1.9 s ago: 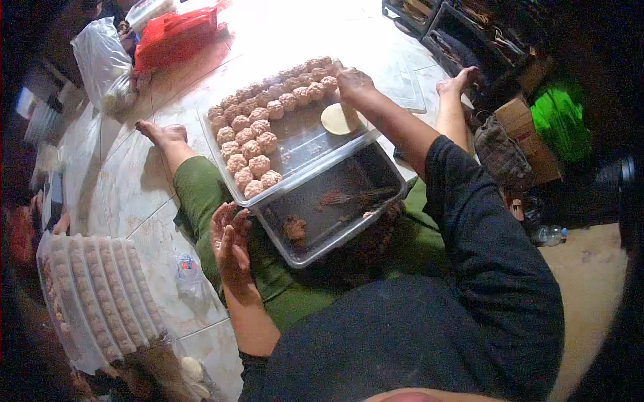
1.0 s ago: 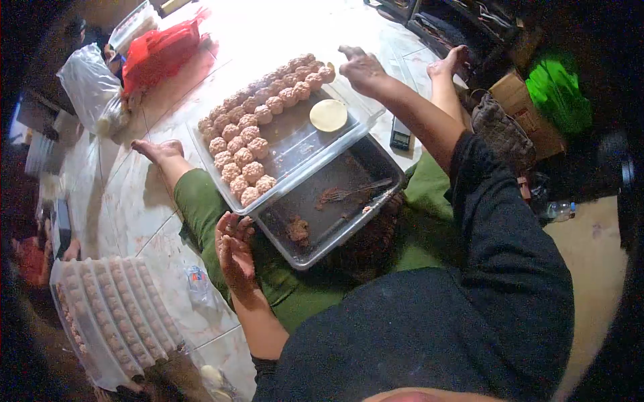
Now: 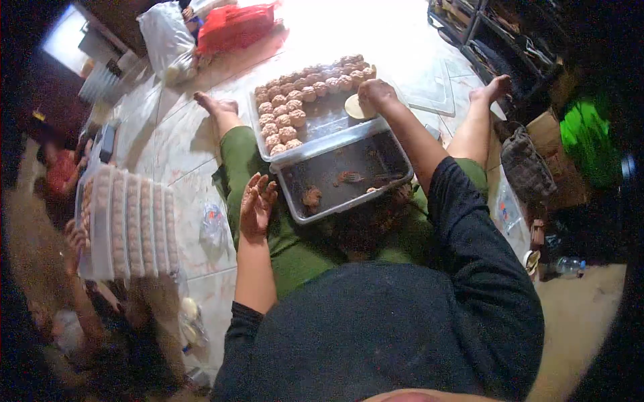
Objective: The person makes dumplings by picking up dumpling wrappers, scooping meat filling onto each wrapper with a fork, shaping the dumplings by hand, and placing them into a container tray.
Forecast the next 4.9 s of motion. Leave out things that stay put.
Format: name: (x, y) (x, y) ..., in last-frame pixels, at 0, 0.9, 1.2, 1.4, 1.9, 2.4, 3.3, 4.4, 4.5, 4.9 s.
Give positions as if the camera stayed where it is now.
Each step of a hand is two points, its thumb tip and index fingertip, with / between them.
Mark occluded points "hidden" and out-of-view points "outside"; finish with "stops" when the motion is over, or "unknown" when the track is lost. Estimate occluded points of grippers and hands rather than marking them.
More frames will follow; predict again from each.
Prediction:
metal fork: (368, 178) (368, 178) (368, 178) (368, 178) (368, 178) (368, 178) (368, 178) (314, 193) (309, 195) (320, 201)
round dumpling wrapper: (357, 107) (352, 95) (311, 177) (306, 187) (260, 190) (261, 187) (260, 187) (259, 182) (263, 182) (268, 184)
left hand: (252, 190)/(257, 176) (261, 198)/(269, 182) (307, 190)/(301, 165) (308, 188)/(302, 173) (251, 186)/(251, 182) (252, 186)/(252, 179) (253, 187)/(248, 179) (246, 176)/(257, 165) (249, 177)/(261, 165) (257, 180)/(266, 168)
right hand: (360, 91)/(363, 98) (353, 79)/(353, 71) (324, 161)/(308, 150) (315, 160)/(300, 147) (289, 121)/(295, 97) (299, 119)/(292, 96) (316, 133)/(322, 134) (313, 190)/(317, 189) (311, 196)/(315, 196) (324, 199)/(327, 195)

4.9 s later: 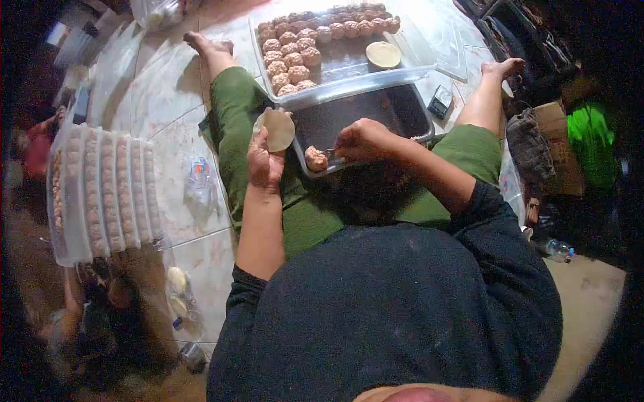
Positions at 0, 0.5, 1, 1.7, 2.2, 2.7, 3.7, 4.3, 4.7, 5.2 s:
metal fork: (333, 153) (389, 97) (359, 127) (364, 128) (361, 137) (401, 133) (363, 154) (366, 137) (373, 151) (424, 97)
round dumpling wrapper: (275, 130) (329, 129) (314, 139) (312, 147) (335, 147) (327, 140) (329, 151) (350, 161) (367, 175) (376, 120)
lump of meat filling: (316, 159) (354, 97) (319, 127) (309, 134) (330, 128) (324, 134) (327, 144) (348, 157) (364, 170) (376, 115)
left hand: (263, 125)/(273, 111) (301, 116)/(324, 104) (285, 122)/(315, 103) (264, 136)/(308, 106) (342, 144)/(337, 119) (282, 133)/(321, 109) (264, 141)/(329, 118) (284, 141)/(352, 128) (322, 141)/(357, 126) (372, 157)/(338, 89)
right hand: (342, 150)/(345, 146) (391, 111)/(379, 100) (377, 134)/(374, 127) (384, 138)/(377, 127) (375, 142)/(363, 133) (415, 139)/(410, 136) (382, 162)/(376, 154) (383, 146)/(378, 135) (380, 151)/(373, 153) (420, 110)/(397, 115)

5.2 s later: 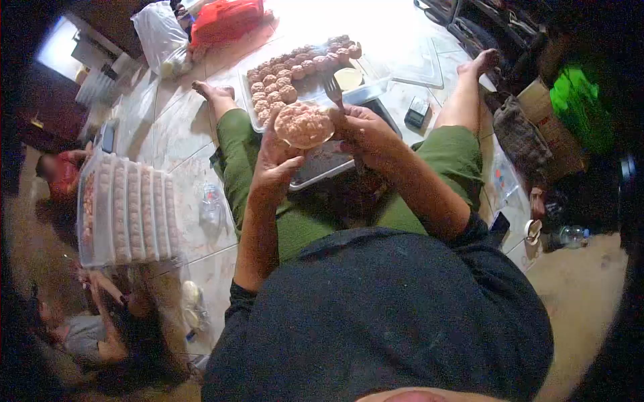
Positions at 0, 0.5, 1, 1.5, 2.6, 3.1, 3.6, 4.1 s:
metal fork: (338, 100) (326, 144) (316, 148) (314, 140) (299, 157) (294, 155) (319, 141) (302, 152)
round dumpling wrapper: (304, 127) (301, 155) (273, 153) (284, 140) (270, 161) (263, 152) (276, 162) (283, 154)
lump of meat filling: (304, 124) (301, 152) (272, 151) (283, 136) (269, 159) (262, 150) (275, 159) (282, 151)
left hand: (303, 153)/(281, 112) (329, 154)/(301, 112) (302, 143)/(267, 120) (305, 142)/(253, 122) (305, 155)/(224, 121) (309, 151)/(228, 123) (286, 153)/(292, 148) (297, 151)/(286, 148)
right hand: (332, 111)/(320, 120) (322, 157)/(311, 143) (316, 161)/(310, 159) (314, 154)/(302, 146) (303, 159)/(304, 158) (302, 176)/(305, 163) (332, 143)/(327, 131) (314, 157)/(310, 146)

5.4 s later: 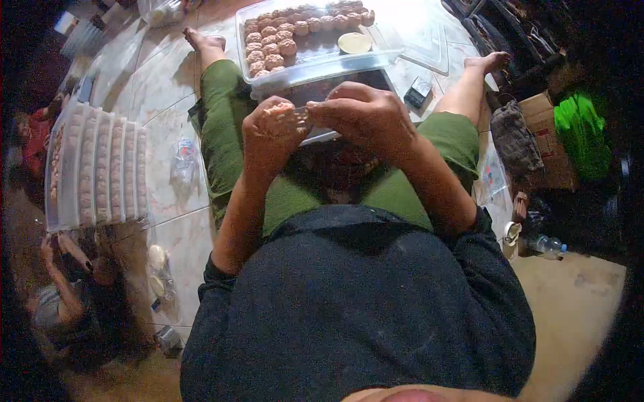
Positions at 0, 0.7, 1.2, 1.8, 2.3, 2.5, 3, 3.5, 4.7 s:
metal fork: (307, 115) (327, 115) (301, 115) (329, 102) (303, 117) (311, 108) (311, 121) (305, 121) (317, 111)
round dumpling wrapper: (276, 120) (289, 112) (279, 117) (284, 114) (282, 120) (282, 124) (282, 121) (279, 120) (272, 122)
lump of meat filling: (276, 117) (289, 109) (279, 114) (284, 111) (281, 117) (282, 122) (282, 119) (279, 117) (272, 120)
left hand: (310, 121)/(296, 112) (306, 115)/(244, 71) (306, 123)/(294, 114) (311, 117)/(240, 73) (306, 126)/(297, 117) (305, 123)/(291, 115) (302, 119)/(275, 79) (300, 124)/(290, 115) (302, 116)/(290, 109)
right hand: (330, 121)/(319, 105) (343, 119)/(333, 114) (321, 121)/(312, 111) (343, 111)/(335, 105) (321, 125)/(313, 115) (328, 114)/(320, 105) (327, 128)/(319, 117) (325, 122)/(314, 114) (331, 114)/(320, 103)

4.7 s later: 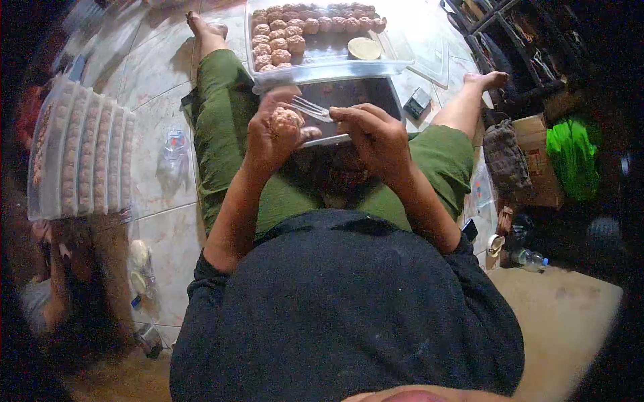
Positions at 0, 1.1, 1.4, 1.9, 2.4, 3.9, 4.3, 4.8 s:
metal fork: (325, 115) (326, 108) (352, 116) (345, 117) (337, 118) stops
round dumpling wrapper: (285, 123) (279, 117) (282, 113) (300, 100) (302, 55) (325, 25) stops
lump of meat filling: (285, 121) (279, 117) (282, 113) (301, 99) (302, 54) (325, 25) stops
left hand: (318, 120)/(305, 111) (308, 120)/(297, 107) (308, 132)/(281, 83) (291, 121)/(275, 83) (261, 99)/(263, 87) stops
right hand: (348, 121)/(339, 109) (342, 113)/(334, 102) (352, 115)/(344, 92) (295, 103)/(295, 63) (297, 52)/(300, 30) (317, 32)/(325, 22) (322, 16)/(321, 27) (311, 29)/(316, 27)

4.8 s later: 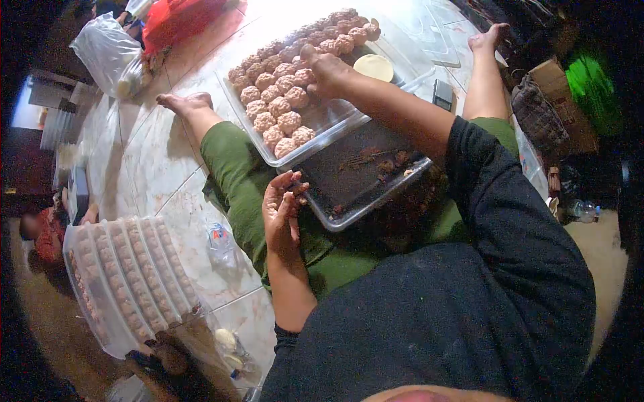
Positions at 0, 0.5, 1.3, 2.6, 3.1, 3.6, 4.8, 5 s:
round dumpling wrapper: (313, 58) (314, 59) (300, 73) (303, 76) (303, 76) (303, 76) (303, 76) hidden
lump of meat filling: (313, 57) (314, 58) (300, 72) (303, 74) (303, 74) (303, 74) (303, 74) hidden
round dumpling wrapper: (373, 68) (373, 68) (373, 68) (373, 68) (373, 68) (370, 70) (339, 214) (308, 217)
left hand: (290, 193)/(288, 174) (291, 193)/(288, 175) (288, 192)/(286, 174) (287, 191)/(288, 177) (296, 202)/(292, 195) (294, 199)/(292, 176) (337, 212)/(327, 192) (303, 217)/(286, 186)
right hand: (304, 73)/(307, 65) (310, 52)/(306, 62) (307, 95)/(300, 72) (282, 92)/(284, 95) (347, 57)/(347, 50) (374, 54)/(371, 56) (357, 109)/(348, 89) (312, 87)/(307, 75)

